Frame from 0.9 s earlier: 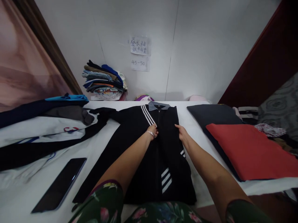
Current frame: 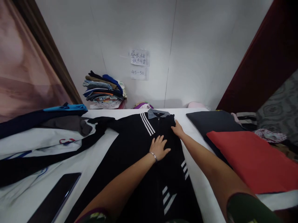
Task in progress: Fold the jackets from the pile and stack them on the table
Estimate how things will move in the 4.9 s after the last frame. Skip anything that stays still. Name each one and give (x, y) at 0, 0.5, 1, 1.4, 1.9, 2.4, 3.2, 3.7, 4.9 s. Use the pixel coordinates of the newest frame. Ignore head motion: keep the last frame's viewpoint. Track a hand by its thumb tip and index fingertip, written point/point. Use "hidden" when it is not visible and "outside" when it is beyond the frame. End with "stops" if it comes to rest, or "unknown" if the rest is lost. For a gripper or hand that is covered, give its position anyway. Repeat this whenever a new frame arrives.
right hand: (171, 127)/(171, 121) (162, 125)/(165, 122) (166, 134)/(167, 130) (176, 165)/(174, 156) (182, 187)/(182, 166) (179, 199)/(184, 174) (164, 166)/(164, 151) (166, 151)/(168, 144) (167, 130)/(170, 128)

